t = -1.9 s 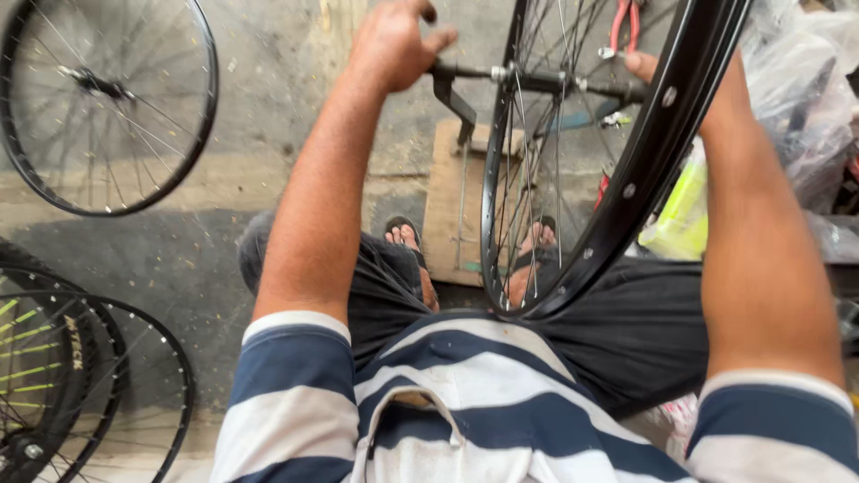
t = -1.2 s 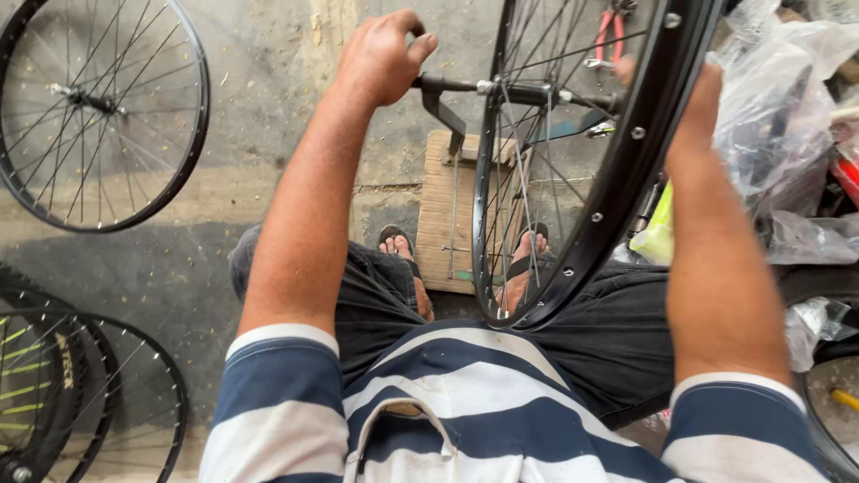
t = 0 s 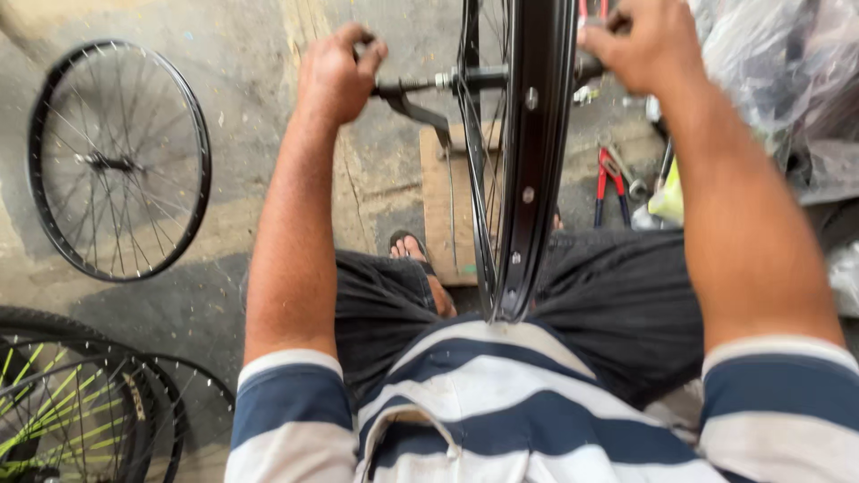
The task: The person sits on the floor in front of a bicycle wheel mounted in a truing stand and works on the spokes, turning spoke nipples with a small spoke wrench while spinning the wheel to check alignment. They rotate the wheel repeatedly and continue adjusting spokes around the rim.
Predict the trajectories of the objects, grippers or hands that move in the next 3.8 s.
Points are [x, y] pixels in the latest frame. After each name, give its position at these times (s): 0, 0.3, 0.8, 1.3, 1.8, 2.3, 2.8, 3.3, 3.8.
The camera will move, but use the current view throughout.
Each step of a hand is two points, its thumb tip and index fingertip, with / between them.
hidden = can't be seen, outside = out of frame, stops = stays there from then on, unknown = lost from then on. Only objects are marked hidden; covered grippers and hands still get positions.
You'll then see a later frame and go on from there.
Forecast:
black spoked bicycle wheel: [513, 107] [513, 107] [513, 107] [512, 99] [515, 97] [514, 97] [517, 95] [516, 98] [518, 90]
left hand: [380, 43]/[368, 38] [383, 45]/[370, 40] [382, 37]/[364, 39] [449, 89]/[436, 50] [440, 79]/[422, 36] [438, 64]/[425, 28] [440, 71]/[421, 29] [451, 80]/[449, 64] [473, 85]/[465, 17]
right hand: [578, 29]/[604, 28] [585, 37]/[612, 22] [591, 27]/[608, 26] [546, 73]/[548, 55] [534, 96]/[552, 55] [541, 101]/[542, 46] [526, 106]/[532, 50] [530, 82]/[534, 56] [534, 78]/[534, 57]

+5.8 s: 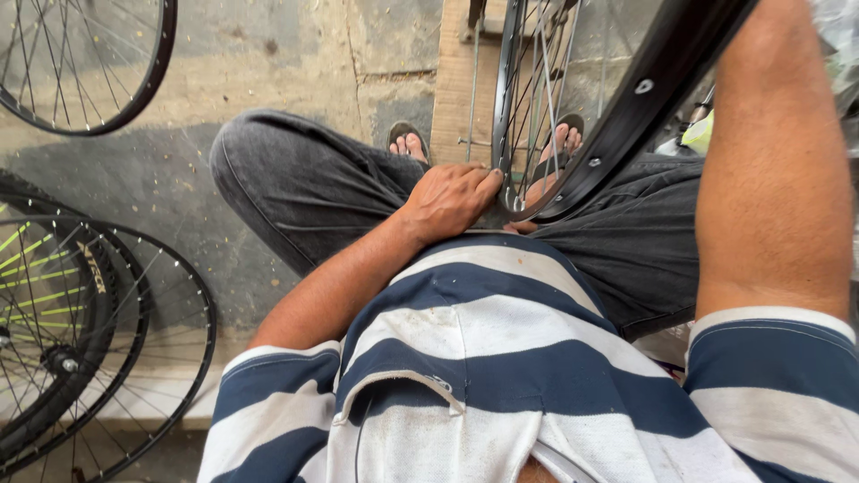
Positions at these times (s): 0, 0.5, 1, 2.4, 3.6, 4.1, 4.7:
black spoked bicycle wheel: [591, 81] [568, 61] outside outside outside outside outside
red pliers with dark blue grips: [641, 101] [641, 101] [641, 101] outside [452, 87] [479, 30] outside
silver open-end wrench: [663, 94] [663, 94] [663, 94] [831, 44] hidden hidden hidden
left hand: [488, 198]/[490, 184] [473, 192]/[485, 172] [491, 151]/[480, 87] [507, 116]/[482, 63] [472, 90]/[466, 73] [490, 78]/[486, 43] [518, 32]/[503, 16]

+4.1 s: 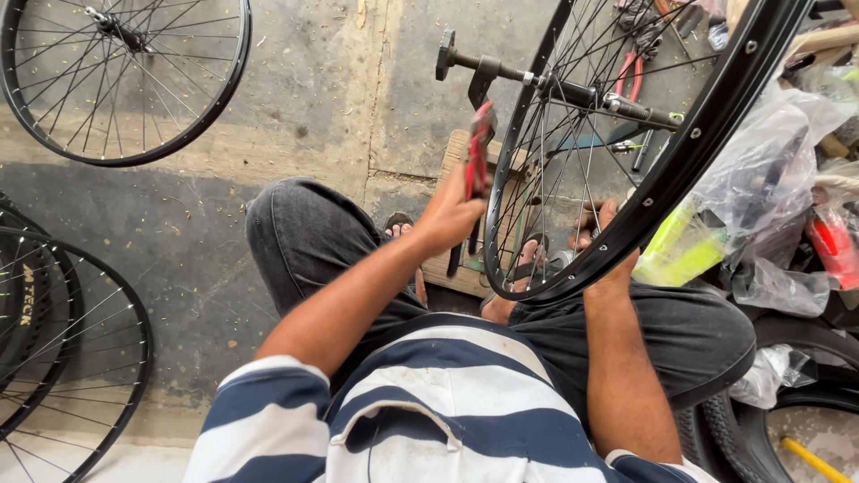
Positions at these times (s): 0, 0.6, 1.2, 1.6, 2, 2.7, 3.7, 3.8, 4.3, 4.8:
black spoked bicycle wheel: [611, 118] [613, 117] [609, 119] [607, 131] [607, 131] [607, 131] [607, 131] [607, 131] [594, 151] [580, 229]
red pliers with dark blue grips: [475, 168] [509, 147] [512, 138] [488, 140] [484, 136] [487, 137] [542, 307] [625, 367] [728, 259] [628, 226]
silver open-end wrench: hidden hidden hidden hidden hidden hidden [708, 361] [759, 439] [797, 262] [595, 221]
left hand: [479, 203]/[479, 178] [505, 176]/[495, 163] [512, 161]/[497, 132] [501, 168]/[500, 137] [495, 169]/[498, 139] [497, 168]/[498, 137] [518, 319]/[542, 269] [566, 369]/[606, 313] [547, 303]/[565, 241] [485, 310]/[493, 287]
right hand: [611, 201]/[592, 207] [603, 201]/[584, 207] [568, 205]/[552, 214] [544, 175]/[542, 174] [549, 154]/[553, 153] [573, 142]/[576, 139] [647, 332]/[646, 289] [680, 425]/[668, 342] [710, 250]/[727, 251] [574, 217]/[580, 221]

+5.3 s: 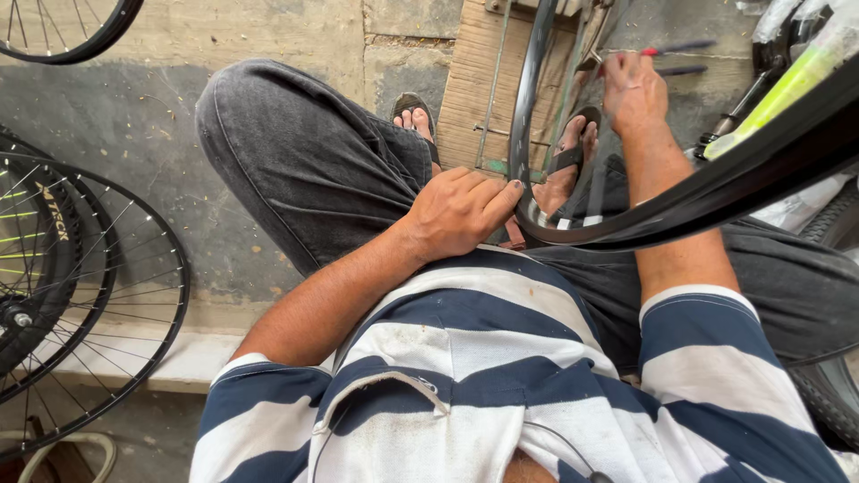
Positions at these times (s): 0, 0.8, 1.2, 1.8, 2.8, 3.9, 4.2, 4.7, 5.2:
black spoked bicycle wheel: [658, 101] [649, 96] [677, 105] [660, 108] [673, 95] [636, 106] [641, 111] [642, 114] [628, 116]
small round silver spoke wrench: hidden hidden [596, 141] [575, 142] [554, 146] [550, 175] [549, 172] [548, 166] [541, 148]
left hand: [502, 210]/[516, 185] [525, 84]/[530, 71] [558, 99]/[562, 86] [560, 98]/[566, 88] [557, 140]/[547, 115] [542, 191]/[567, 165] [562, 149]/[550, 118] [551, 193]/[547, 164] [543, 165]/[555, 132]
right hand: [605, 67]/[610, 58] [544, 150]/[546, 137] [594, 140]/[593, 119] [565, 138]/[571, 122] [534, 180]/[557, 162] [544, 215]/[556, 207] [526, 195]/[539, 188] [532, 202]/[546, 204] [546, 210]/[559, 208]

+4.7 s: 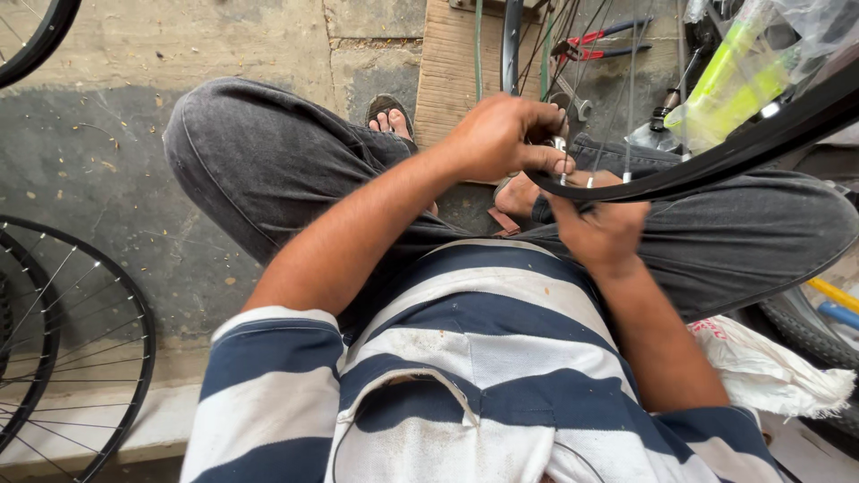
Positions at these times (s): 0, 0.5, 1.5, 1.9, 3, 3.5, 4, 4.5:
black spoked bicycle wheel: [651, 81] [639, 83] [663, 53] [651, 66] [648, 68] [640, 82] stops
small round silver spoke wrench: [558, 145] [543, 129] [558, 144] [567, 159] hidden hidden hidden [546, 71]
left hand: [566, 171]/[555, 143] [548, 145]/[554, 112] [571, 159]/[556, 127] [554, 165]/[581, 153] [537, 125]/[534, 86] [575, 95]/[564, 43] [554, 93]/[545, 38] [548, 93]/[535, 34]
right hand: [549, 182]/[565, 181] [565, 188]/[581, 183] [561, 190]/[574, 180] [579, 199]/[582, 191] [543, 131]/[535, 115] [538, 120]/[539, 114] [511, 118]/[519, 92] [540, 82]/[548, 54]

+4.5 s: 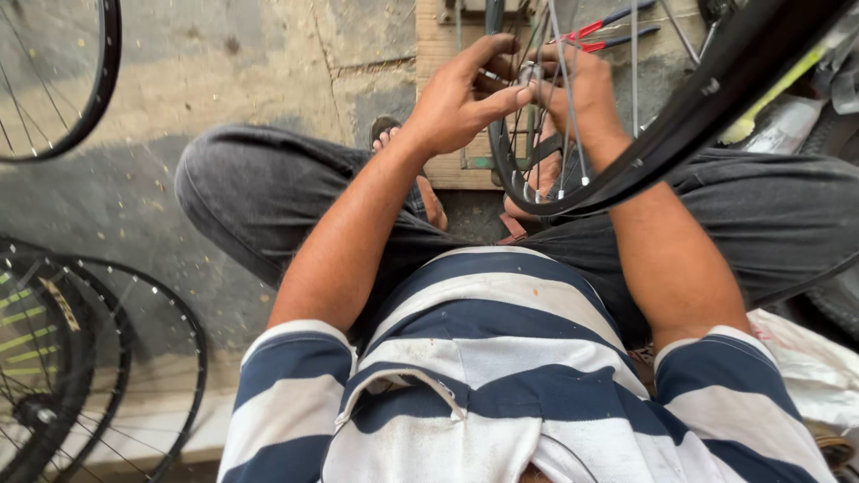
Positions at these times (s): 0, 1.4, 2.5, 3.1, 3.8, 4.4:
black spoked bicycle wheel: [617, 81] [621, 77] [625, 53] outside [601, 81] [611, 85]
small round silver spoke wrench: [530, 74] hidden hidden [514, 163] hidden hidden
left hand: [524, 98]/[508, 42] [533, 88]/[522, 30] [527, 76]/[514, 16] [523, 87]/[516, 54] [510, 76]/[499, 24] [546, 224]/[537, 193]
right hand: [525, 86]/[531, 57] [525, 113]/[521, 95] [492, 143]/[511, 108] [521, 170]/[502, 150] [486, 148]/[496, 118] [571, 108]/[558, 100]

